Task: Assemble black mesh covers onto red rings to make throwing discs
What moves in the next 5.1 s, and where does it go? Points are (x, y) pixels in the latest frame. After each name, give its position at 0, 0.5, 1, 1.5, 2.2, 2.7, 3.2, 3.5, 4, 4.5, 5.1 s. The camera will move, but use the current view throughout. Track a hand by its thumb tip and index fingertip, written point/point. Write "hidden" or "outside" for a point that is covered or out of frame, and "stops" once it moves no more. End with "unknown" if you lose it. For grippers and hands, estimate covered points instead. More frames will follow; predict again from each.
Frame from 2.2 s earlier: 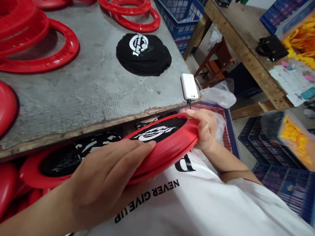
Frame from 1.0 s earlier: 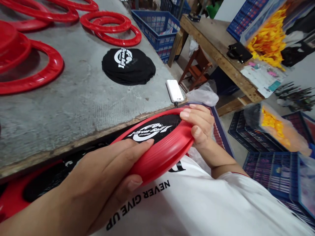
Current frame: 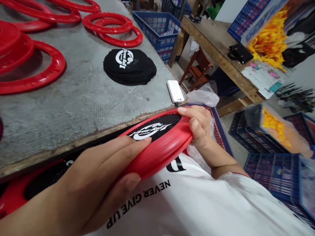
red ring with black mesh cover: (152, 136) (144, 141) (133, 129) (136, 121) (76, 124) (18, 94) (84, 164) (136, 144) (146, 130) (154, 130) (144, 125)
plain red plastic ring: (156, 151) (146, 149) (135, 137) (139, 127) (62, 116) (28, 111) (77, 142) (132, 136) (150, 144) (154, 158) (153, 154)
left hand: (132, 176)/(154, 144) (138, 158)/(140, 144) (135, 143)/(138, 130) (138, 133)/(136, 127) (53, 121)/(40, 103) outside unknown
right hand: (179, 127)/(171, 116) (164, 140)/(159, 118) (143, 131)/(153, 121) (146, 118)/(154, 113) (76, 121)/(63, 56) (70, 134)/(25, 122) (160, 137)/(122, 125) (162, 135)/(144, 118) (166, 131)/(163, 130) (179, 147)/(179, 149) (184, 142)/(190, 135)

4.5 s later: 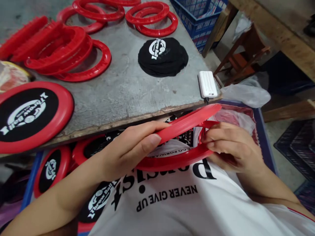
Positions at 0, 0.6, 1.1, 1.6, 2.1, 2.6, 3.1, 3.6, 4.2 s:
red ring with black mesh cover: (180, 126) (170, 118) (178, 127) (180, 136) (178, 138) (178, 139) (178, 141) (178, 139) (182, 135)
plain red plastic ring: (175, 154) (175, 150) (181, 148) (182, 151) (181, 152) (181, 152) (181, 152) (180, 150) (184, 143)
left hand: (161, 136)/(176, 129) (159, 117)/(164, 104) (167, 141)/(170, 124) (167, 150)/(181, 135) (163, 151)/(179, 136) (165, 151)/(182, 137) (165, 151)/(182, 138) (166, 150)/(183, 140) (172, 149)/(179, 132)
right hand: (206, 151)/(207, 154) (214, 146)/(225, 139) (219, 142)/(218, 132) (212, 145)/(212, 136) (205, 149)/(209, 144) (205, 148)/(210, 139) (207, 148)/(220, 137) (207, 146)/(218, 136) (204, 143)/(215, 129)

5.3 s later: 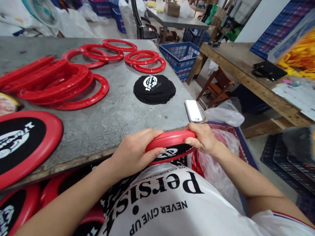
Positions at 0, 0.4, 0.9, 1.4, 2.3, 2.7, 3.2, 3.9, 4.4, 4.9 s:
red ring with black mesh cover: (170, 144) (169, 144) (174, 136) (172, 141) (173, 144) (172, 145) (174, 148) (170, 152) (172, 163) (175, 169)
plain red plastic ring: (170, 137) (169, 136) (174, 131) (172, 134) (173, 138) (172, 138) (174, 139) (170, 143) (173, 169) (177, 181)
left hand: (163, 147)/(165, 135) (167, 145)/(169, 135) (154, 138)/(147, 133) (148, 130)/(144, 124) (154, 135)/(143, 132) (158, 140)/(151, 125) (163, 143)/(164, 134) (157, 155)/(158, 145) (174, 180)/(176, 156) (169, 172)/(172, 179)
right hand: (185, 141)/(186, 136) (173, 147)/(179, 138) (189, 118)/(198, 123) (185, 122)/(194, 127) (187, 128)/(193, 133) (187, 130)/(194, 134) (192, 135)/(194, 136) (187, 150)/(187, 140) (187, 174)/(188, 154) (196, 176)/(193, 174)

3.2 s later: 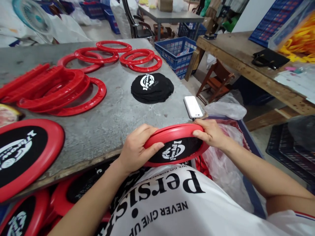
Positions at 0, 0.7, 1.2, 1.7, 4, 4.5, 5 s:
red ring with black mesh cover: (174, 146) (170, 151) (172, 162) (176, 168) (175, 163) stops
plain red plastic ring: (173, 138) (169, 142) (173, 168) (178, 180) (176, 177) stops
left hand: (162, 143)/(163, 133) (158, 155)/(157, 145) (175, 180)/(176, 155) (168, 172)/(173, 178) (158, 170)/(170, 158) (157, 178)/(171, 162) (156, 175)/(169, 158)
right hand: (192, 132)/(194, 133) (187, 147)/(186, 137) (188, 172)/(188, 151) (197, 174)/(195, 172) (195, 173)/(193, 171) unknown

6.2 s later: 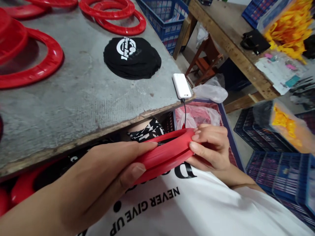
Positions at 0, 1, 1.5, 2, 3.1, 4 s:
red ring with black mesh cover: (160, 150) (160, 147) (159, 146) (144, 141) (131, 125) (143, 130)
plain red plastic ring: (162, 164) (163, 160) (161, 154) (143, 137) (129, 116) (142, 120)
left hand: (146, 160)/(162, 151) (141, 162)/(159, 146) (151, 179)/(160, 143) (129, 163)/(137, 135) (88, 116)/(73, 107) (118, 131)/(107, 115)
right hand: (186, 153)/(188, 145) (184, 150)/(188, 142) (180, 146)/(191, 125) (160, 151)/(160, 124) (141, 103)/(152, 103) (163, 115)/(163, 111)

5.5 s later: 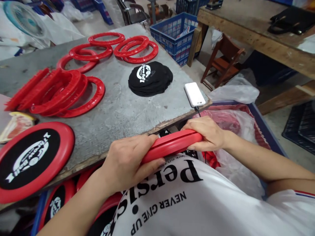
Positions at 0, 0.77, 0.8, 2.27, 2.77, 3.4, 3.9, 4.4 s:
red ring with black mesh cover: (170, 148) (160, 148) (160, 148) (147, 146) (97, 189) outside outside outside
plain red plastic ring: (168, 140) (159, 140) (158, 140) (144, 139) (88, 185) hidden outside outside
left hand: (161, 160)/(164, 142) (150, 159)/(151, 143) (149, 159)/(149, 144) (148, 152)/(147, 138) (99, 190)/(100, 169) unknown
right hand: (187, 150)/(182, 135) (177, 151)/(172, 131) (175, 152)/(171, 130) (143, 148)/(158, 131) (64, 210)/(86, 164) unknown

